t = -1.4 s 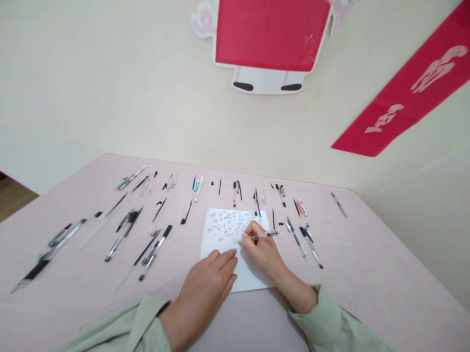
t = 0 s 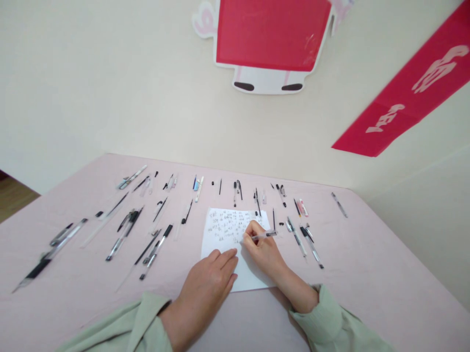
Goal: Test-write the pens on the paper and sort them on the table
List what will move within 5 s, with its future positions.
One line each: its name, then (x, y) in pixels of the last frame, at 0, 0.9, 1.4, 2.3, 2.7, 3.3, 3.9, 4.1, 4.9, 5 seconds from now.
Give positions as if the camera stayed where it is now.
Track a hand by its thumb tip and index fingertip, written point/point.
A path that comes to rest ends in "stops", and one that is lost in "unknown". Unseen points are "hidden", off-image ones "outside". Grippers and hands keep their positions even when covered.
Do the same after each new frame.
clear gel pen: (261, 236) (240, 232) (240, 233) (242, 233) (242, 233) (243, 232) (241, 229) (241, 229) (236, 227) (235, 227)
left hand: (232, 274)/(238, 264) (224, 245)/(224, 249) (223, 246)/(225, 249) (224, 248)/(225, 251) (224, 248)/(225, 250) (223, 247)/(227, 245) (220, 241)/(221, 241) (221, 240)/(222, 239) (219, 236)/(218, 235) (220, 236)/(218, 236)
right hand: (248, 236)/(250, 241) (267, 211)/(246, 222) (261, 213)/(247, 224) (267, 211)/(246, 224) (266, 211)/(245, 224) (266, 210)/(248, 221) (263, 213)/(249, 217) stops

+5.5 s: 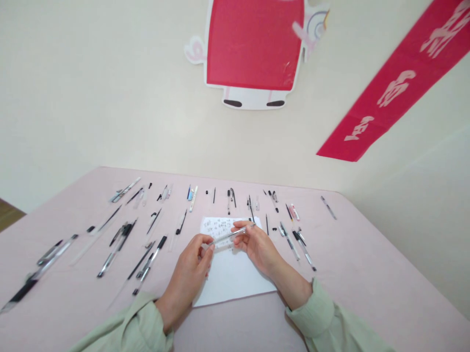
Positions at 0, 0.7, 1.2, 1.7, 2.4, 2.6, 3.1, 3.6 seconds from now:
clear gel pen: (227, 237) (313, 206) (343, 224) (330, 209) (328, 207) (328, 207) (324, 202) (325, 206)
white pen barrel with pink clip: (295, 212) (295, 212) (295, 212) (295, 212) (295, 212) (295, 212) (295, 212) (291, 203)
left hand: (214, 245)/(213, 246) (225, 256)/(222, 265) stops
right hand: (246, 226)/(237, 225) (314, 218)/(312, 215) (353, 235)/(351, 231) (339, 216)/(337, 213) (337, 216)/(336, 212) (335, 215)/(335, 212) (330, 209)/(329, 208) (291, 208)/(290, 207)

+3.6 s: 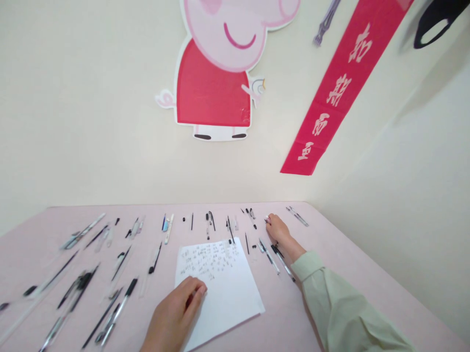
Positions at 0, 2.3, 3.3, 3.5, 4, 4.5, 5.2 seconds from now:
white pen barrel with pink clip: (267, 219) (211, 289) stops
pink pen grip section: (269, 227) (269, 227) (269, 227) (269, 227) (269, 227) (196, 292) (192, 274)
black ink refill with yellow end: (266, 227) (266, 227) (266, 227) (266, 227) (266, 227) (195, 335) (222, 261)
left hand: (204, 287)/(203, 301) (207, 302)/(211, 282) (181, 275)/(191, 270) (181, 275)/(190, 270) (182, 276)/(191, 271) (197, 291)/(194, 293) (191, 275)/(192, 277)

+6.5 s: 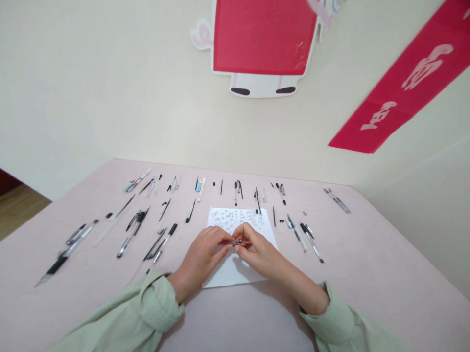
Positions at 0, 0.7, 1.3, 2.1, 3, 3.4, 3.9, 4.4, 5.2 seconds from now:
white pen barrel with pink clip: (238, 246) (238, 246) (253, 228) (256, 216) (243, 232) stops
pink pen grip section: (229, 242) (215, 233) (216, 231) (215, 231) (221, 234) stops
black ink refill with yellow end: (238, 242) (228, 228) (227, 226) (227, 226) (226, 234) hidden hidden hidden hidden
left hand: (232, 246)/(233, 245) (221, 233)/(222, 232) (220, 231)/(221, 230) (220, 232)/(221, 231) (223, 236)/(225, 235) (225, 237)/(227, 237) stops
right hand: (237, 248)/(234, 240) (248, 237)/(249, 239) (256, 229)/(254, 227) (262, 218)/(260, 215) (247, 231)/(248, 236) (245, 235)/(247, 240) stops

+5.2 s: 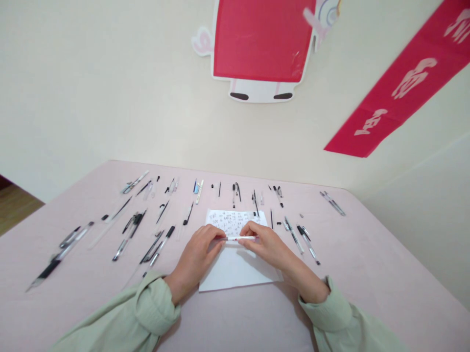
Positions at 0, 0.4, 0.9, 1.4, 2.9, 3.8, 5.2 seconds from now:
white pen barrel with pink clip: (242, 238) (240, 239) (246, 232) (251, 230) (252, 224) (279, 221) (280, 221)
pink pen grip section: (221, 239) (222, 240) (226, 232) (231, 236) (233, 238) (268, 244) (267, 244)
left hand: (223, 242)/(225, 242) (224, 243)/(225, 242) (223, 238)/(224, 233) (224, 240)/(225, 244) (227, 246)/(225, 249) (230, 251)/(228, 251) (228, 250)/(228, 252)
right hand: (241, 240)/(244, 243) (242, 240)/(242, 244) (248, 231)/(249, 239) (252, 228)/(252, 234) (254, 220)/(253, 219) (281, 206)/(282, 218) (285, 204)/(284, 219)

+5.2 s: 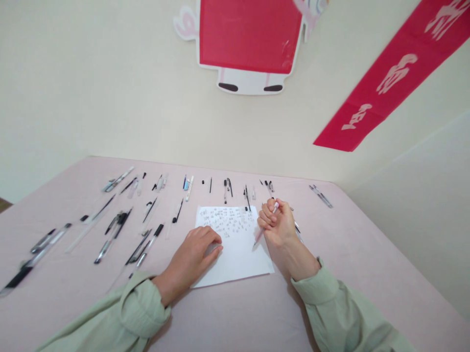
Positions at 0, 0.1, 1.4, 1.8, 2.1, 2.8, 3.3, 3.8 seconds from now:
white pen barrel with pink clip: (271, 215) (271, 216) (241, 235) (254, 228) (262, 224) (250, 232) stops
pink pen grip section: (258, 239) (258, 238) (231, 252) (231, 227) (240, 222) (230, 238) stops
left hand: (220, 246)/(219, 248) (220, 246)/(220, 248) (231, 260)/(224, 267) (198, 224)/(203, 231) (195, 232)/(204, 229) (216, 250)/(217, 244) stops
right hand: (275, 198)/(275, 213) (276, 196)/(273, 211) (245, 215)/(231, 226) (236, 220)/(226, 224) (238, 218)/(237, 218) (227, 238)/(231, 241) stops

